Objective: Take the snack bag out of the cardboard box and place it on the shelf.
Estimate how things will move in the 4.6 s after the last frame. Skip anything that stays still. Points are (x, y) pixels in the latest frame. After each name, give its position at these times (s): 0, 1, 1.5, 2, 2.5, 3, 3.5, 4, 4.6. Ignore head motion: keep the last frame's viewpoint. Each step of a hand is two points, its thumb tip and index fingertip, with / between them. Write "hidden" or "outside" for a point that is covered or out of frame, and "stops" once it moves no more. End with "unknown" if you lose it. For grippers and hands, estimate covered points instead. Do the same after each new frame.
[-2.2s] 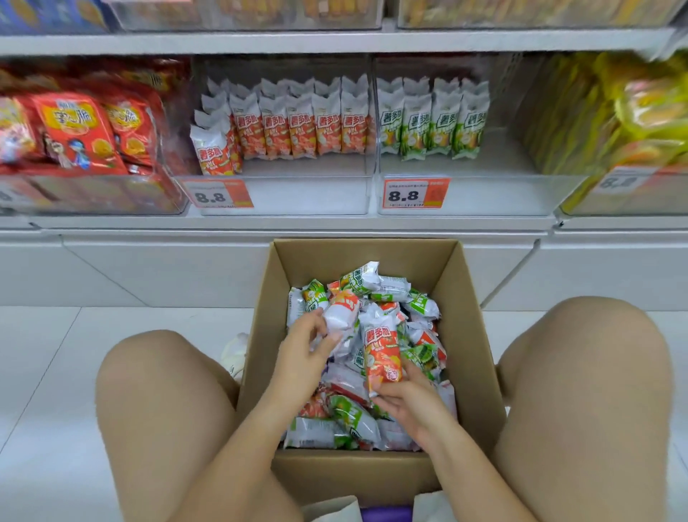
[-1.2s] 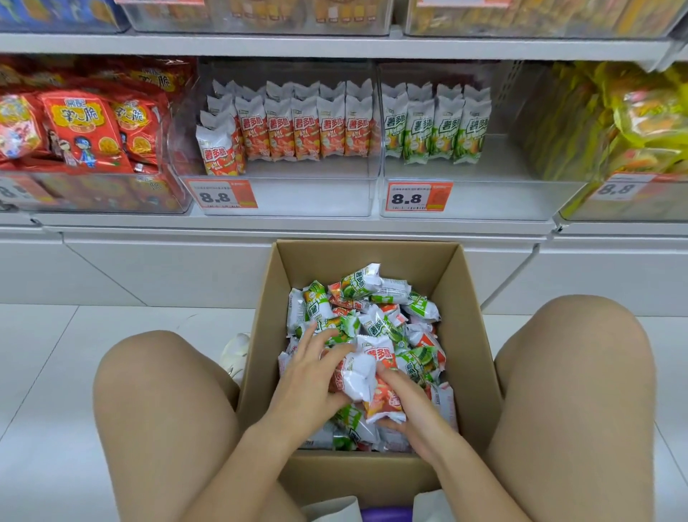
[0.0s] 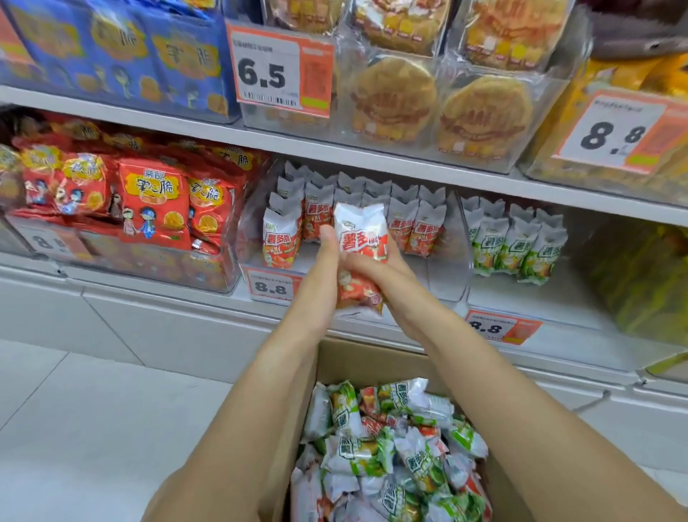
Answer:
red and white snack bag: (361, 258) (318, 238) (311, 238) (311, 247) stops
red and white snack bag: (344, 215) (319, 212) stops
red and white snack bag: hidden hidden hidden outside outside (306, 489) (302, 493) (310, 488) (302, 492)
left hand: (337, 223)/(368, 241) (314, 279)/(294, 256) (312, 281)/(294, 255) (313, 282)/(306, 270) (359, 502)/(352, 495) outside/(325, 509) outside outside outside/(318, 519)
right hand: (332, 263)/(350, 231) (297, 246)/(314, 249) (287, 256)/(302, 248) (374, 265)/(366, 258) outside outside outside outside outside

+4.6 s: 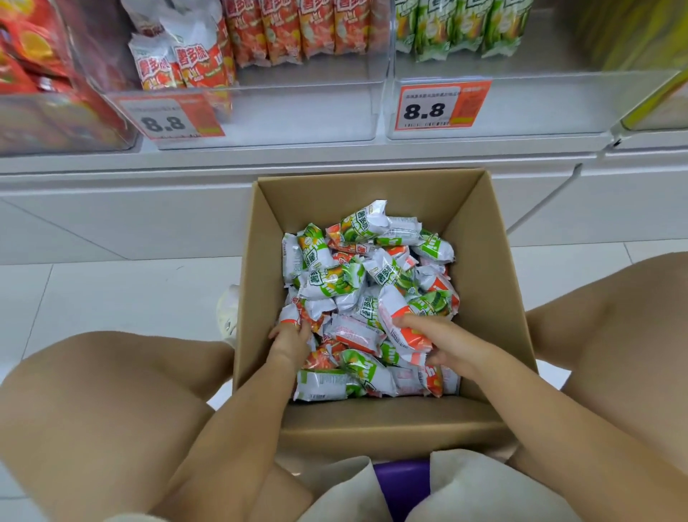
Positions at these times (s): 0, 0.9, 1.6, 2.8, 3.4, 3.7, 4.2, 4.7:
red and white snack bag: (290, 320) (250, 152) (235, 136) (257, 138) (273, 6) (252, 30) (239, 51) (241, 56)
red and white snack bag: (402, 320) (377, 247) (334, 215) (321, 127) (241, 16) outside (236, 5) (237, 3)
left hand: (299, 350)/(307, 334) (228, 162)/(211, 138) (206, 154)/(195, 115) (267, 173)/(262, 92) (243, 23)/outside (207, 101)/(173, 66) stops
right hand: (390, 323)/(395, 330) (358, 244)/(356, 240) (320, 224)/(323, 199) (286, 110)/(293, 121) (223, 11)/(240, 5) (207, 13)/(239, 26) (208, 64)/(220, 47) (220, 81)/(232, 59)

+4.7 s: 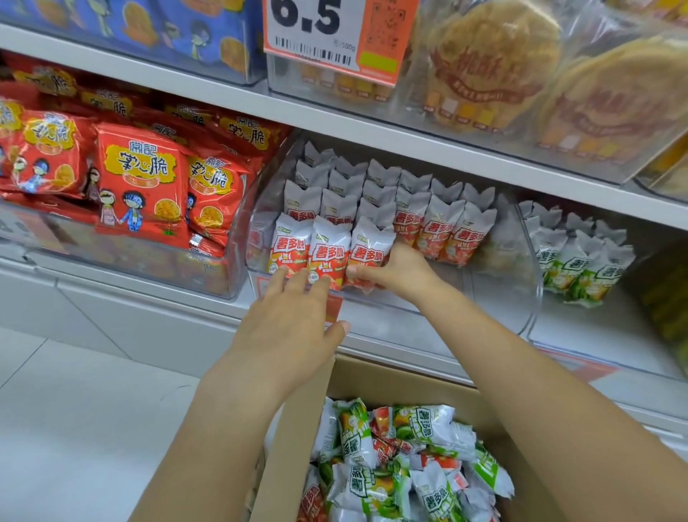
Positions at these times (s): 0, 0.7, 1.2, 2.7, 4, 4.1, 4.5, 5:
red and white snack bag: (376, 213) (387, 226) stops
green and white snack bag: (371, 490) (371, 490) (389, 491) (555, 401) outside outside (647, 237) (638, 245)
green and white snack bag: (435, 493) (435, 493) (438, 495) (628, 405) outside (682, 292) (640, 271) (625, 284)
left hand: (348, 313)/(327, 262) (369, 302)/(363, 269) (371, 496)/(371, 469) (615, 440)/(533, 343) (631, 343)/(562, 313) (621, 341)/(560, 330) (598, 336)/(557, 350) (601, 336)/(569, 362)
right hand: (344, 270)/(356, 251) (472, 314)/(467, 313) outside/(466, 483) (634, 414)/(632, 388) outside/(670, 292) (671, 288)/(655, 283) (634, 264)/(619, 257) (609, 282)/(614, 278)

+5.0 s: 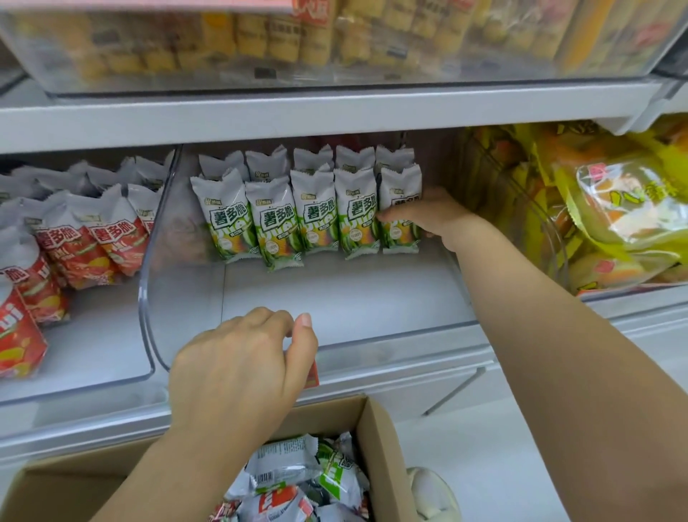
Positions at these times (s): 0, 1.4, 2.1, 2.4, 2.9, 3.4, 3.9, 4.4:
left hand: (296, 314)/(279, 362) (293, 316)/(269, 373) outside outside outside outside outside outside
right hand: (376, 215)/(389, 206) (383, 189)/(414, 172) outside outside outside outside outside outside

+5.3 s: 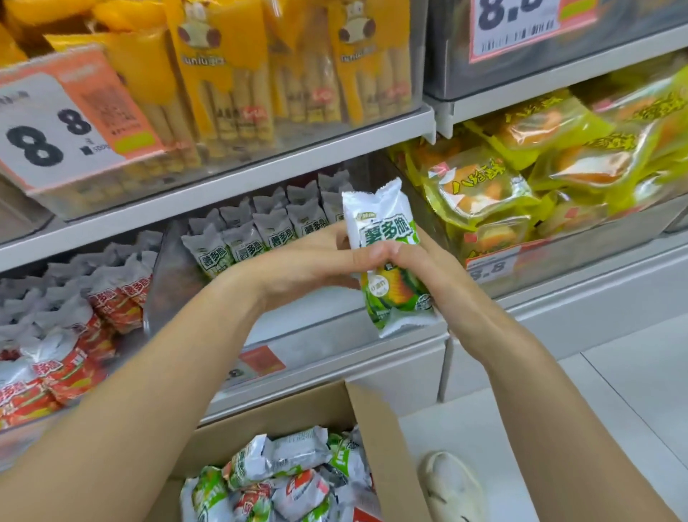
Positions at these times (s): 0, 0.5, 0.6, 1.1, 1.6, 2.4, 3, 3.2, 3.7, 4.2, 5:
green and white snack bag: (335, 197) (335, 197) (335, 197) (335, 197) hidden hidden (342, 225) (341, 223) (343, 228) (342, 220) (337, 223)
green and white snack bag: (389, 258) (357, 239) (354, 237) (393, 245) (382, 231) (372, 210) (369, 219) stops
green and white snack bag: (393, 194) (344, 187) (343, 184) (386, 214) (376, 193) (366, 173) (358, 175) stops
green and white snack bag: (308, 219) (308, 219) (308, 219) (308, 219) (308, 219) (308, 219) (308, 219) (315, 244) (318, 256) (318, 256) (318, 240)
left hand: (399, 249)/(404, 247) (369, 248)/(371, 230) (356, 237)/(370, 233) (402, 264)/(379, 193) (375, 244)/(377, 193) (380, 203)/(357, 155) (338, 177)/(323, 158) (326, 257)/(304, 204) (360, 210)/(322, 201) (343, 210)/(330, 198) (326, 267)/(307, 208)
right hand: (380, 250)/(365, 212) (359, 218)/(351, 208) (358, 226)/(354, 212) (369, 266)/(379, 253) (354, 285)/(367, 264) (351, 285)/(364, 265) (349, 288)/(362, 268) (344, 290)/(358, 270) (335, 293)/(349, 271) (339, 292)/(352, 269) (333, 294)/(347, 268)

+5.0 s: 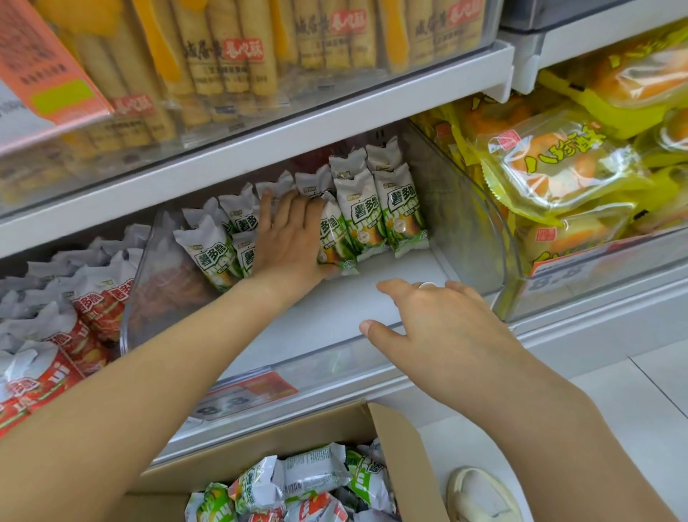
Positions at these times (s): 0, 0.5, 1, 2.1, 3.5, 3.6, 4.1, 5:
green and white snack bag: (247, 253) (266, 291) (264, 291) (252, 256) hidden hidden hidden outside
left hand: (344, 266)/(321, 194) (309, 250)/(285, 179) (281, 262)/(250, 184) (273, 282)/(232, 207) outside outside outside outside
right hand: (358, 306)/(373, 271) (346, 309)/(361, 283) (349, 320)/(370, 319) (344, 322)/(365, 321) outside outside outside unknown

